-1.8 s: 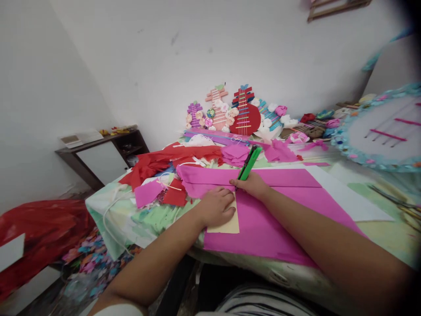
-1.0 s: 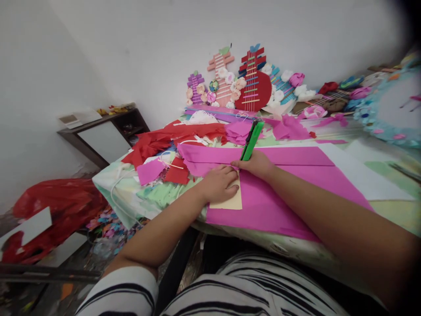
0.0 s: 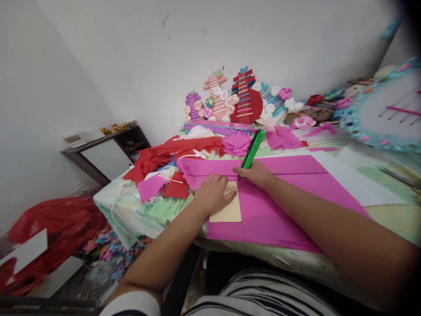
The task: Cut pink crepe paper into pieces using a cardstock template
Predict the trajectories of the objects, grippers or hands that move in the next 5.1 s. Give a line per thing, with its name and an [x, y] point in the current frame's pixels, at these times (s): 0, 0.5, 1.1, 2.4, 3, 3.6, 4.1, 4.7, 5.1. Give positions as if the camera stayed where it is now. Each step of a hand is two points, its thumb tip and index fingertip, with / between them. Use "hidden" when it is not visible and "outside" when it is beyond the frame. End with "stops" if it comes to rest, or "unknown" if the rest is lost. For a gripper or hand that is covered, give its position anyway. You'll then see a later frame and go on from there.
pale yellow cardstock template: [226, 205] [228, 208] [191, 186] stops
left hand: [235, 191]/[228, 185] [236, 196]/[220, 177] [201, 165]/[199, 164] [238, 195]/[234, 185] stops

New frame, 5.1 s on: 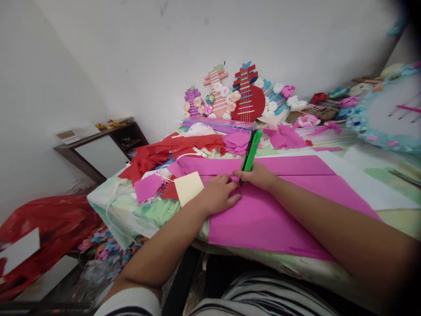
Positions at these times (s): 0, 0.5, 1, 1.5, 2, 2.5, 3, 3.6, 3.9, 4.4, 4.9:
green and black utility knife: [251, 154] [247, 156] [249, 157] [246, 158] [249, 155] [247, 159] [247, 159] [244, 162] [246, 161] [251, 157] [247, 161]
left hand: [240, 197]/[239, 188] [240, 197]/[238, 188] [240, 197]/[239, 187] [245, 203]/[237, 182] [245, 202]/[235, 178] [245, 202]/[236, 180] stops
right hand: [234, 175]/[242, 179] [233, 177]/[237, 178] [234, 176]/[241, 178] [232, 180]/[235, 178] [234, 179]/[239, 179] [233, 181]/[238, 180] [234, 182]/[237, 181] [233, 184]/[238, 185] [233, 184]/[238, 183] [236, 179]/[239, 179] [234, 184]/[240, 183]

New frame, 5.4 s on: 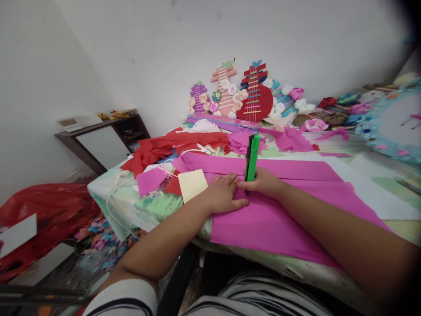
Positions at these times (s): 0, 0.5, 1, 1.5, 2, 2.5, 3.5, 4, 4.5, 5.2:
green and black utility knife: [252, 162] [252, 161] [252, 152] [265, 161] [260, 165] [264, 160] [256, 163] [260, 160] [254, 164] [262, 163]
right hand: [237, 185]/[241, 184] [238, 184]/[243, 183] [236, 175]/[245, 176] [243, 180]/[248, 186] [241, 185]/[247, 189] [243, 178]/[246, 183] [238, 184]/[244, 186] [240, 180]/[244, 183] [238, 185]/[243, 187] [241, 184]/[247, 188]

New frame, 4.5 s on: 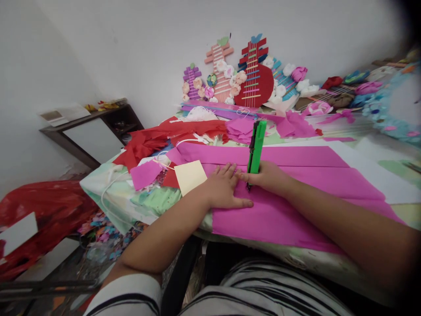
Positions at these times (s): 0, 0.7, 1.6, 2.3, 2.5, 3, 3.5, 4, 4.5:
green and black utility knife: [256, 152] [264, 150] [268, 150] [257, 161] [258, 160] [260, 161] [255, 161] [259, 158] [264, 163]
right hand: [238, 176]/[244, 177] [242, 174]/[248, 178] [243, 176]/[248, 177] [241, 189]/[247, 187] [241, 187]/[248, 185] [245, 192]/[247, 187] [241, 193]/[240, 185] [241, 187]/[247, 184] [244, 188]/[250, 190]

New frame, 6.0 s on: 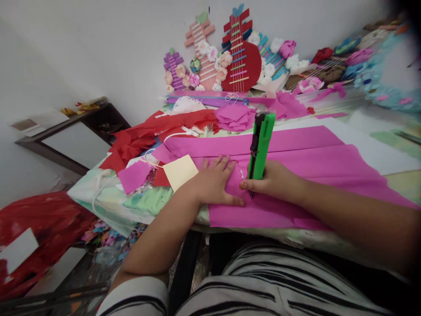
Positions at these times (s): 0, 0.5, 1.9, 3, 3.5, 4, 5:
green and black utility knife: [261, 151] [265, 149] [351, 143] [352, 148] stops
gold-handled scissors: [412, 139] [412, 139] [412, 139] outside hidden [303, 150] [284, 179]
right hand: [240, 187]/[252, 186] [242, 183]/[252, 183] [348, 151]/[395, 158] outside [311, 158]/[300, 157] [290, 104]/[282, 126] [301, 83]/[266, 129]

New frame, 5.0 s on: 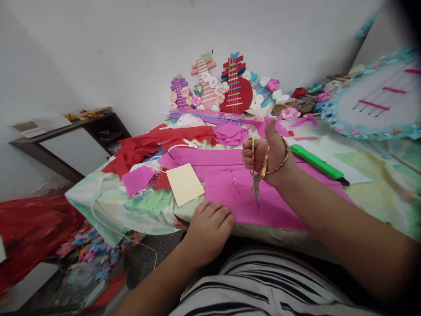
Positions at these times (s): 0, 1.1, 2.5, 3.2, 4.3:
gold-handled scissors: [257, 174] [245, 171] [238, 185] hidden [243, 180]
left hand: [231, 223]/[234, 218] [232, 224]/[235, 219] [244, 235]/[238, 207] [240, 228]/[238, 208] [238, 227]/[238, 210]
right hand: [273, 117]/[251, 145] [256, 130]/[243, 150] [228, 152]/[229, 164] unknown

